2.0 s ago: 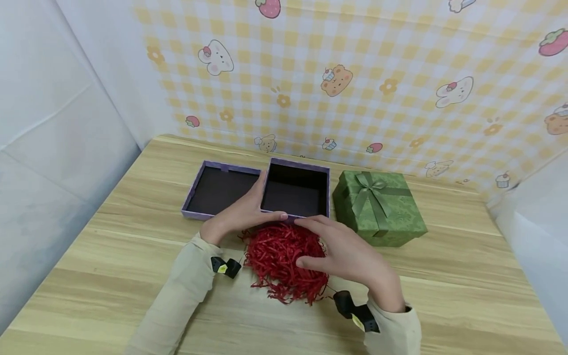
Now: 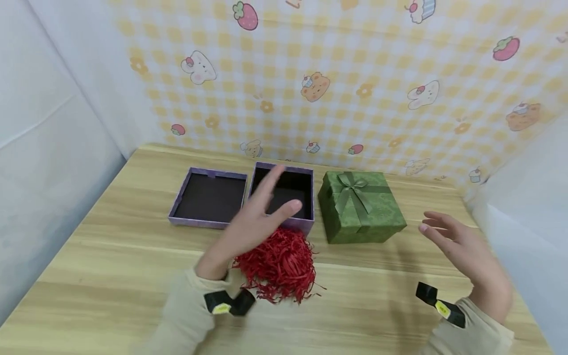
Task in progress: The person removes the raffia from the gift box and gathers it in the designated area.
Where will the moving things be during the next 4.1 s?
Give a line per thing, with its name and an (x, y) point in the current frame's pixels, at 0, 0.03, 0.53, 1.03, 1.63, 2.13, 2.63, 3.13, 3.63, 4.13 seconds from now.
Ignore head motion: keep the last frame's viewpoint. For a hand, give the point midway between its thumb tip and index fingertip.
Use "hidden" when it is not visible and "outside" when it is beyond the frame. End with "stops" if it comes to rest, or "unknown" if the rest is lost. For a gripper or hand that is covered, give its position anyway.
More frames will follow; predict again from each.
left hand: (290, 181) (297, 181) (341, 189) (332, 201) (330, 203) stops
right hand: (422, 220) (421, 220) (407, 214) (398, 213) (395, 217) stops

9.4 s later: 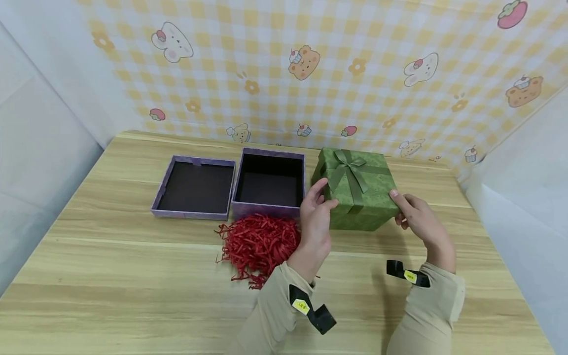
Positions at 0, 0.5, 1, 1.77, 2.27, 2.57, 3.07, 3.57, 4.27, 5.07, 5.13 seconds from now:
green gift box lid with ribbon bow: (360, 178) (362, 176) (368, 171) (391, 160) (416, 221) (405, 213) (404, 193) (394, 189) (399, 179) (423, 183) (425, 185)
left hand: (330, 188) (332, 186) (332, 184) (343, 184) (366, 190) (346, 185) (337, 176) (340, 175) (336, 173) (343, 199) (343, 199)
right hand: (392, 201) (395, 200) (403, 195) (420, 197) (445, 193) (435, 188) (442, 181) (437, 184) (441, 184) (463, 193) (465, 195)

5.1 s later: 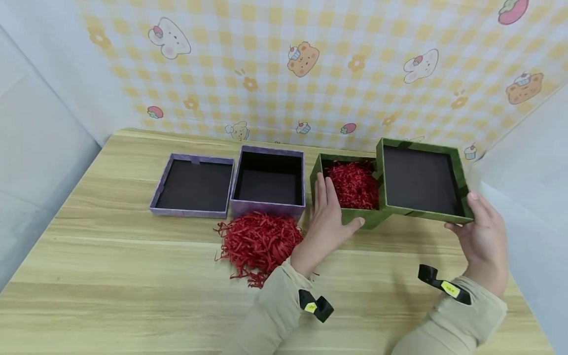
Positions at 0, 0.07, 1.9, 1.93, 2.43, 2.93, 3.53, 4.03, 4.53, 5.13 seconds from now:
green gift box lid with ribbon bow: (422, 180) (425, 182) hidden hidden hidden (422, 206) stops

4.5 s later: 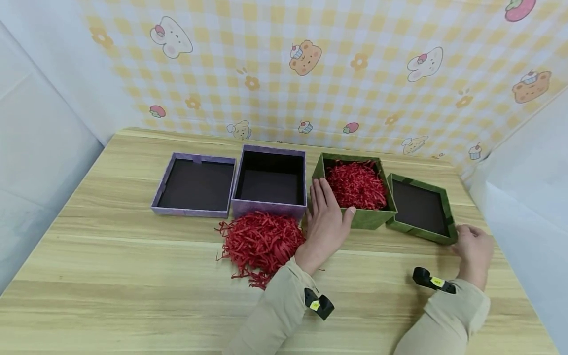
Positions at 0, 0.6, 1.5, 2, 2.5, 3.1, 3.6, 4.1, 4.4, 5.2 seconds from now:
bunch of red raffia: (357, 184) (357, 184) (352, 187) (351, 188) (347, 188) (346, 187) (344, 188) stops
right hand: (463, 227) (468, 203) (352, 160) (348, 164) (344, 171) (343, 171) (339, 173) (337, 175) (337, 177) (335, 183)

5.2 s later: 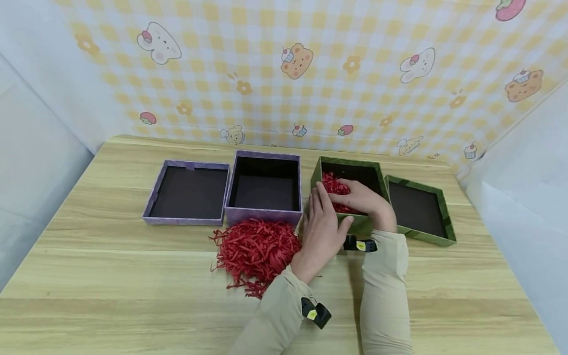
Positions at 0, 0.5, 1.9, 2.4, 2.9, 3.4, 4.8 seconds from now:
bunch of red raffia: (336, 190) (335, 192) (343, 189) (350, 182) (363, 178) (373, 177) (401, 194)
right hand: (330, 187) (329, 191) (341, 182) (356, 168) (366, 165) (377, 163) (405, 183)

